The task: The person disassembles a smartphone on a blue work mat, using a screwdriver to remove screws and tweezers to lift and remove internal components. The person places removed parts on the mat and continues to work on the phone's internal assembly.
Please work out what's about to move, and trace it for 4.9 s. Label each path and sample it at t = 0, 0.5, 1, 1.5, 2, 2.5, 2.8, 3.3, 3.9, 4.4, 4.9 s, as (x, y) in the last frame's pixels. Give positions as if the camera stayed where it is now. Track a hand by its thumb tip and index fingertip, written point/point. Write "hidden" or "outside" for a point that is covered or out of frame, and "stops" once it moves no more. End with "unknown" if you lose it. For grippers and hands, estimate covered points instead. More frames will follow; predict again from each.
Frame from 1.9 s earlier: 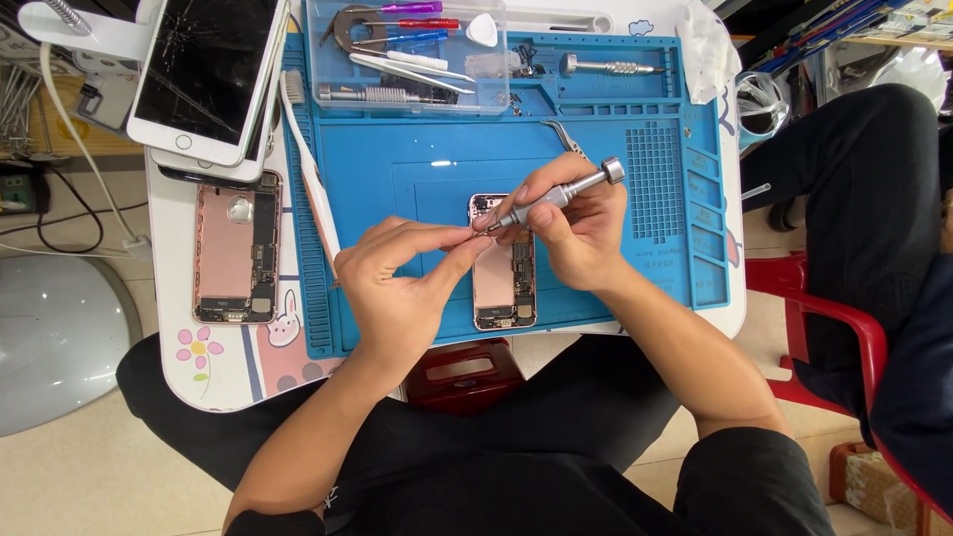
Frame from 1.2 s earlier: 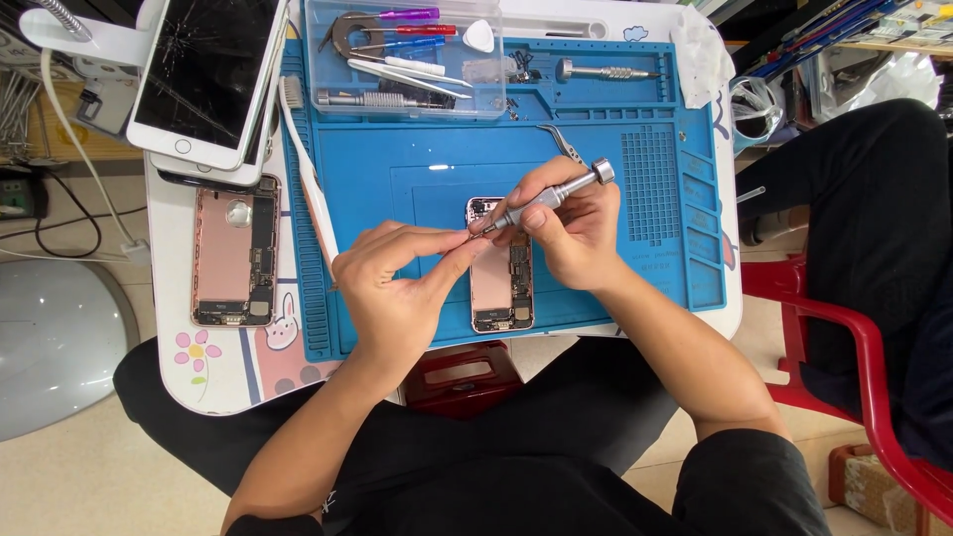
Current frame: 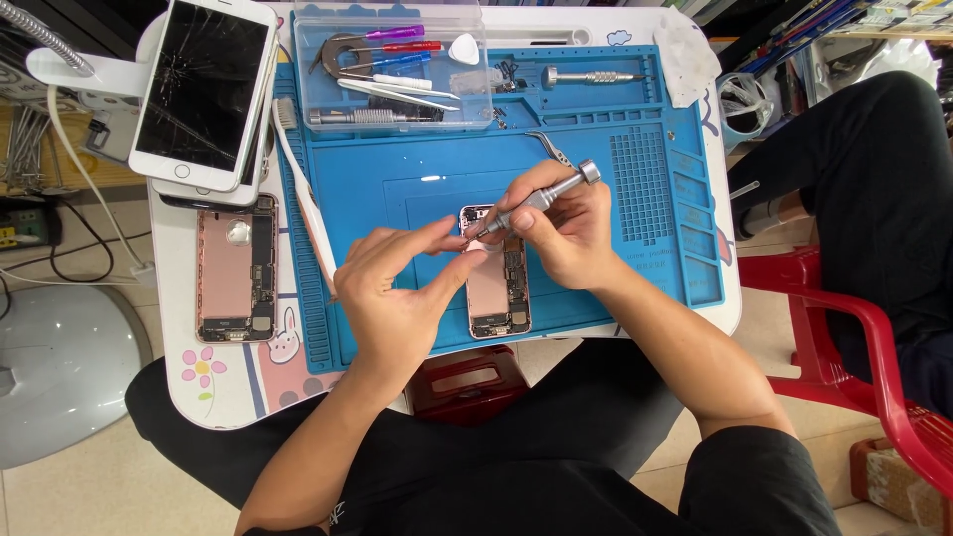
silver precision screwdriver: (539, 199) (527, 181) (511, 191) (502, 193) (524, 167) (529, 184) (532, 186) (543, 191) (543, 198) (547, 195) (517, 184)
left hand: (478, 254)/(457, 221) (471, 250)/(468, 225) (470, 253)/(469, 229) (472, 256)/(468, 234) (470, 255)/(465, 226) (464, 238)/(468, 231) (465, 238)/(467, 237) (468, 239)/(470, 242) (467, 240)/(472, 240) (479, 249)/(464, 222) (472, 243)/(466, 222)
right hand: (498, 211)/(492, 209) (497, 179)/(497, 182) (481, 195)/(482, 192) (476, 197)/(477, 194) (495, 168)/(490, 180) (511, 188)/(501, 196) (507, 190)/(503, 196) (527, 192)/(514, 196) (521, 205)/(515, 206) (523, 196)/(517, 201) (482, 190)/(490, 188)

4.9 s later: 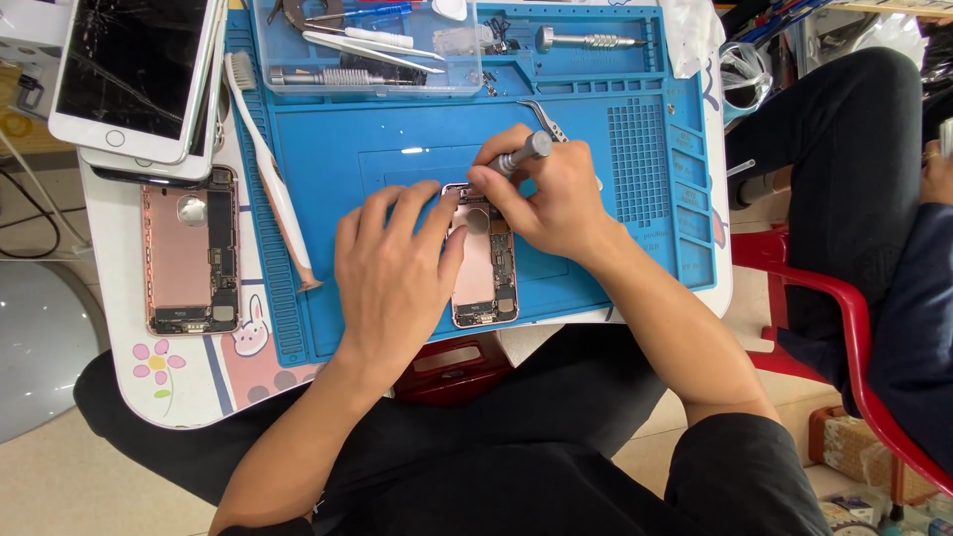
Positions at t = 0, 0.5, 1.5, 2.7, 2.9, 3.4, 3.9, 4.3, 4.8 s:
silver precision screwdriver: (511, 161) (498, 170) (479, 156) (471, 173) (472, 162) (517, 105) (469, 136) (474, 134) (510, 158)
right hand: (472, 167)/(481, 165) (467, 176)/(474, 170) (448, 179)/(481, 121) (470, 149)/(460, 140) (460, 169)/(462, 117) (482, 116)/(493, 104) (460, 134)/(456, 124) (470, 127)/(460, 123) (525, 132)/(495, 153)

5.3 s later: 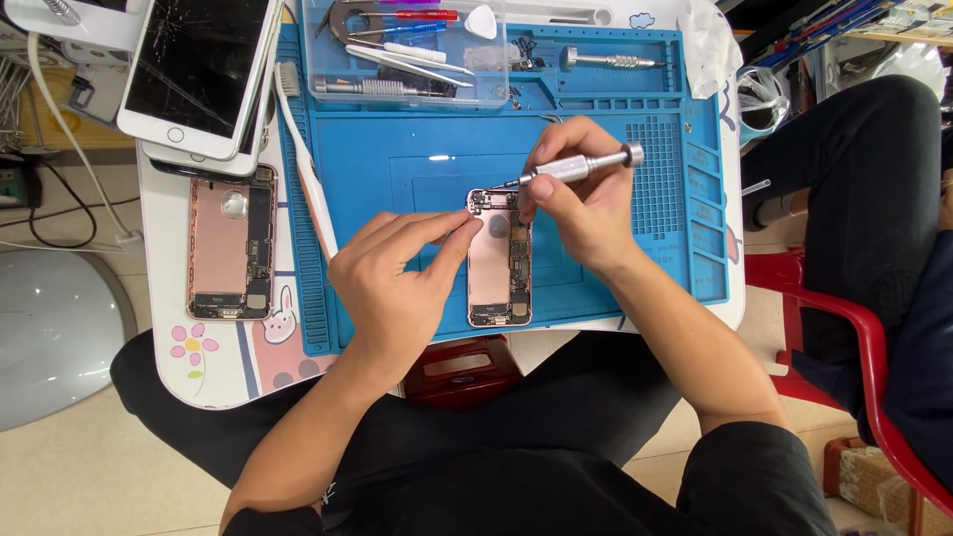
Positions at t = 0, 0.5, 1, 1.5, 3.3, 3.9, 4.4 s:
silver precision screwdriver: (572, 168) (563, 187) (554, 188) (554, 188) (518, 181) (513, 175) (498, 181)
left hand: (471, 219)/(471, 214) (473, 223)/(477, 220) (472, 224)/(476, 221) (470, 224)/(480, 221) (483, 239)/(470, 215) stops
right hand: (529, 179)/(539, 162) (514, 202)/(514, 195) (504, 200)/(509, 197) (507, 200)/(509, 195) (481, 184)/(497, 182) (468, 197)/(504, 122) (501, 161)/(492, 144)

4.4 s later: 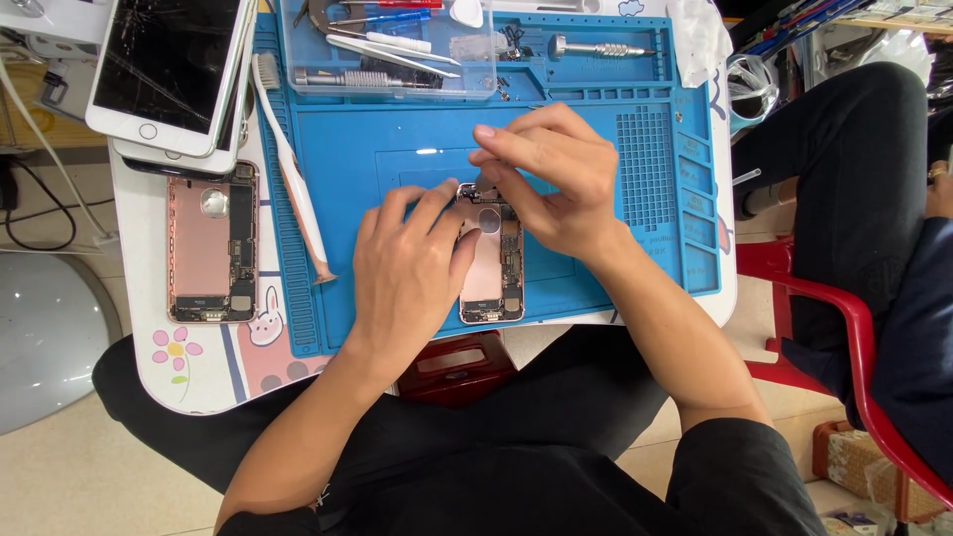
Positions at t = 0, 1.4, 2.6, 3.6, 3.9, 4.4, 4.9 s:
silver precision screwdriver: (488, 174) (483, 178) (490, 123) (515, 152) (515, 168) (536, 160) (556, 179)
left hand: (471, 230)/(465, 216) (472, 229)/(467, 214) (464, 228)/(471, 205) (427, 205)/(418, 181) (439, 213)/(440, 199) (437, 212)/(441, 203) (461, 213)/(458, 215)
right hand: (491, 154)/(481, 136) (485, 158)/(475, 145) (503, 123)/(512, 127) (547, 125)/(522, 139) (546, 137)/(521, 155) (568, 125)/(543, 137) (583, 164)/(551, 165)

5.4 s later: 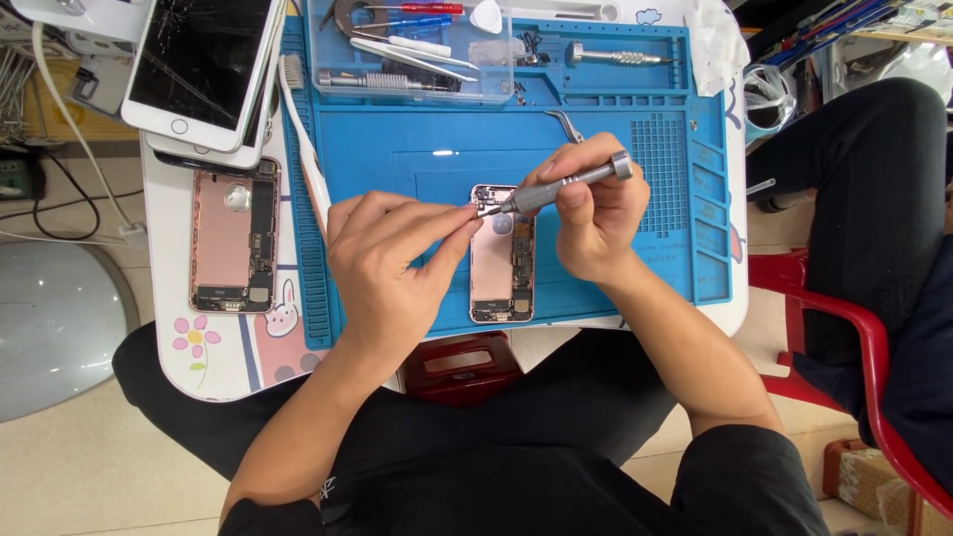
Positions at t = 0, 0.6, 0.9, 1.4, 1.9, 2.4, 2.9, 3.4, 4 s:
silver precision screwdriver: (554, 189) (552, 190) (549, 191) (529, 169) (515, 175) (506, 171) (505, 164) (495, 176) (494, 174)
left hand: (473, 213)/(472, 212) (474, 215)/(471, 212) (475, 214)/(470, 213) (486, 248)/(468, 212) stops
right hand: (570, 185)/(551, 174) (566, 186)/(548, 175) (564, 187)/(547, 176) (527, 162)/(521, 161) (507, 167)/(507, 170) (487, 166)/(492, 169) (475, 171)/(502, 123) (489, 166)/(480, 141) (496, 159)/(479, 132)

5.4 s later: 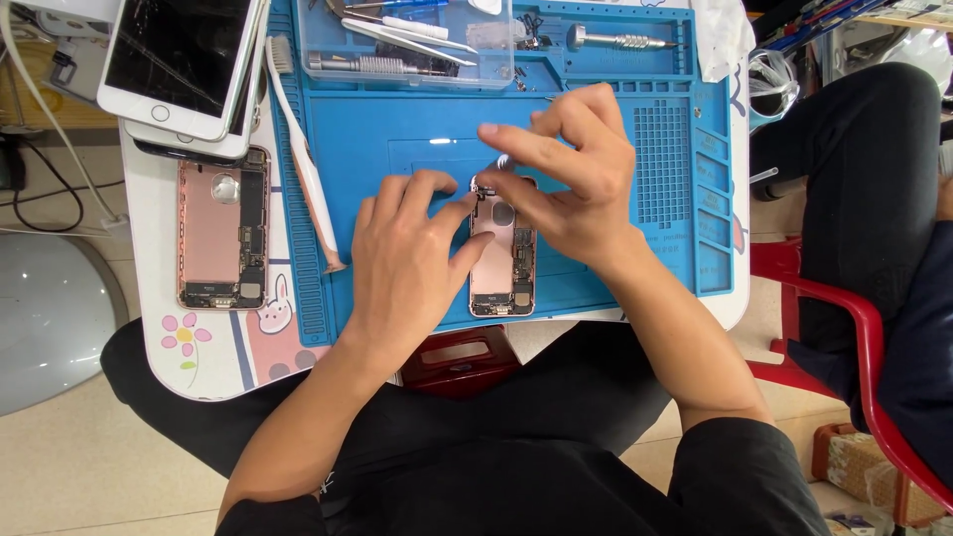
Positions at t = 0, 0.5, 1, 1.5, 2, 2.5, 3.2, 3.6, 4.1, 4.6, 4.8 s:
silver precision screwdriver: (502, 164) (495, 166) (499, 166) (565, 129) (744, 32) (623, 64) stops
curved metal tweezers: (583, 139) (583, 139) (583, 139) (583, 139) (583, 139) (583, 139) (581, 136) (525, 145) (482, 151) (495, 149) (541, 163)
left hand: (487, 235)/(471, 201) (486, 237)/(471, 202) (486, 238)/(471, 201) (495, 237)/(479, 187) (498, 237)/(480, 187) (521, 325)/(522, 273) (541, 291)/(529, 222) (485, 236)/(454, 194) (482, 232)/(460, 208) stops
right hand: (485, 158)/(484, 128) (508, 144)/(488, 123) (502, 146)/(493, 130) (585, 100)/(588, 70) outside/(750, 8) (613, 54)/(612, 37) (567, 137)/(588, 123) (521, 152)/(522, 130) (498, 146)/(485, 151) (513, 139)/(507, 154) (544, 158)/(542, 170)

